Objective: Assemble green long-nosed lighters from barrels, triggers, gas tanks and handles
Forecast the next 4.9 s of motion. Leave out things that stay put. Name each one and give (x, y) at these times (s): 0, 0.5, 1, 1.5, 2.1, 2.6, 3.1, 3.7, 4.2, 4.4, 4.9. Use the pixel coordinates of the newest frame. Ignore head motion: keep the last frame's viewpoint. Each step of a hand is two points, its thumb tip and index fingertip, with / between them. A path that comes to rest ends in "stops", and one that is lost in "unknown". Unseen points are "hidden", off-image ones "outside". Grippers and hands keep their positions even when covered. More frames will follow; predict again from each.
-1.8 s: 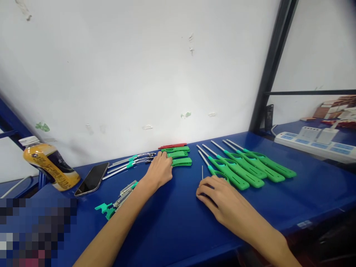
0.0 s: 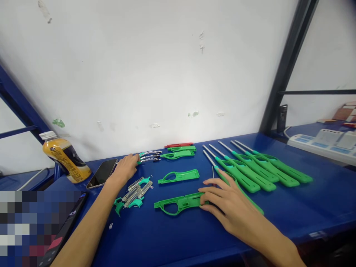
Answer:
green handle shell, open half: (181, 202) (182, 202) (179, 214) stops
metal barrel with teal collar and wires: (137, 162) (144, 171) (143, 226) (141, 225) (140, 226) stops
left hand: (141, 167)/(139, 161) (139, 174)/(146, 172) (142, 231)/(151, 216) (139, 228)/(150, 219) (140, 235)/(149, 227) (140, 232)/(149, 228) (143, 230)/(151, 227) (142, 232)/(148, 230) (145, 227)/(154, 218) (143, 227)/(158, 218) (143, 228)/(159, 219)
right hand: (202, 203)/(201, 208) (203, 202)/(203, 209) (200, 212)/(200, 215) (200, 211)/(201, 217) (201, 211)/(199, 216) (201, 211)/(198, 216) (201, 211)/(198, 216) (201, 211)/(199, 216) (202, 211)/(198, 215) (202, 210)/(198, 215) (199, 211)/(196, 210)

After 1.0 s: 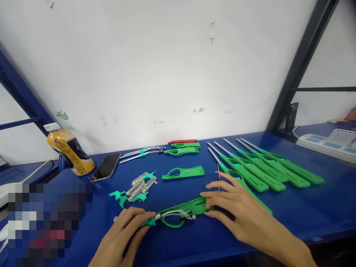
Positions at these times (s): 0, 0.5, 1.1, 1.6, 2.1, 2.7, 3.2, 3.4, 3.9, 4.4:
metal barrel with teal collar and wires: (149, 221) (147, 220) (146, 221) (145, 222) (145, 221) (145, 221) (145, 221) (145, 221) (144, 220) (141, 223)
left hand: (147, 226)/(156, 211) (144, 223)/(155, 214) (144, 229)/(153, 222) (145, 227)/(153, 222) (148, 225)/(156, 222) (147, 227)/(153, 225) (150, 222)/(159, 213) (148, 222)/(163, 214) stops
right hand: (206, 209)/(206, 212) (206, 208)/(207, 214) (208, 208)/(205, 214) (207, 208)/(204, 213) (208, 208)/(204, 213) (208, 208)/(205, 213) (208, 208)/(204, 212) (209, 208)/(204, 212) (206, 209)/(202, 207) (186, 213)/(186, 215)

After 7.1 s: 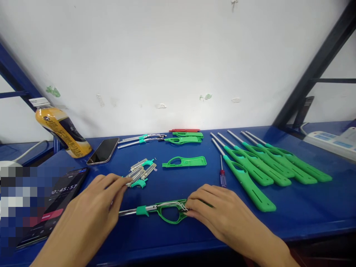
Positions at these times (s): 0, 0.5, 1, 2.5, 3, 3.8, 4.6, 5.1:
teal plastic trigger: (120, 186) (120, 185) (118, 180) (177, 212) (178, 212) (178, 211) stops
left hand: (128, 189)/(136, 182) (122, 184)/(122, 185) (112, 185)/(119, 177) (166, 207)/(172, 212) (165, 207)/(172, 214) (164, 205)/(173, 207) stops
right hand: (186, 213)/(187, 211) (187, 212)/(186, 211) (187, 212)/(187, 212) (187, 215)/(188, 213) (189, 214)/(185, 210) (189, 214)/(182, 208) (190, 203)/(184, 203) (189, 200)/(186, 206)

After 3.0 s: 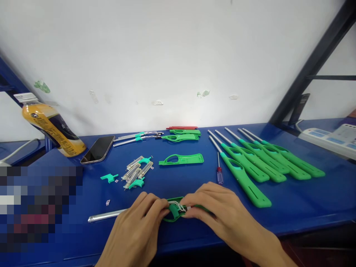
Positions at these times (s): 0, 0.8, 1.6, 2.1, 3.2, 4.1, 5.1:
left hand: (162, 206)/(169, 212) (161, 204)/(169, 206) (162, 203)/(170, 206) (163, 204)/(170, 204) (161, 203)/(168, 204) (151, 205)/(169, 201) (153, 205)/(171, 204)
right hand: (186, 212)/(181, 208) (186, 212)/(178, 207) (187, 200)/(181, 201) (186, 198)/(183, 204) (183, 195)/(182, 203) (187, 209)/(186, 210) (188, 218)/(188, 217)

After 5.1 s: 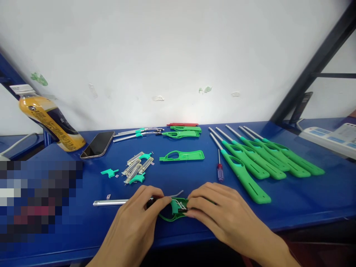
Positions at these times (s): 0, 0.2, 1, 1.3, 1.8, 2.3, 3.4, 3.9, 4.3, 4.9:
metal barrel with teal collar and wires: (142, 201) (142, 200) (144, 201) (143, 201) (143, 202) (142, 203) (142, 204) (142, 204) (142, 204) (139, 209)
left hand: (154, 200)/(172, 199) (154, 202)/(172, 200) (167, 213)/(174, 204) (166, 214)/(173, 208) (168, 214)/(174, 204) (167, 216)/(172, 204) (170, 214)/(174, 203) (170, 214)/(174, 205) (168, 214)/(174, 205) (156, 206)/(166, 202)
right hand: (189, 213)/(188, 212) (187, 214)/(188, 213) (187, 214)/(185, 216) (188, 212)/(188, 218) (186, 209)/(189, 215) (183, 213)/(189, 220) (185, 212)/(188, 221) (187, 215)/(186, 220) (190, 222)/(186, 220) (192, 209)/(181, 191)

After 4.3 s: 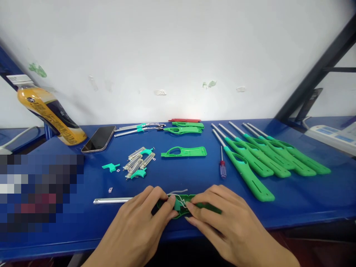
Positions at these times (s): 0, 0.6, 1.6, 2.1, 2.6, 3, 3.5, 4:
left hand: (169, 209)/(176, 200) (158, 201)/(168, 197) (150, 200)/(162, 198) (140, 204)/(164, 200) (139, 204)/(168, 200) (143, 203)/(160, 207) (139, 203)/(169, 199) (141, 203)/(168, 201)
right hand: (192, 218)/(187, 216) (194, 205)/(183, 187) (193, 205)/(183, 198) (193, 205)/(183, 198) (194, 209)/(178, 191) (194, 208)/(179, 195) (195, 207)/(181, 198) (196, 208)/(180, 201)

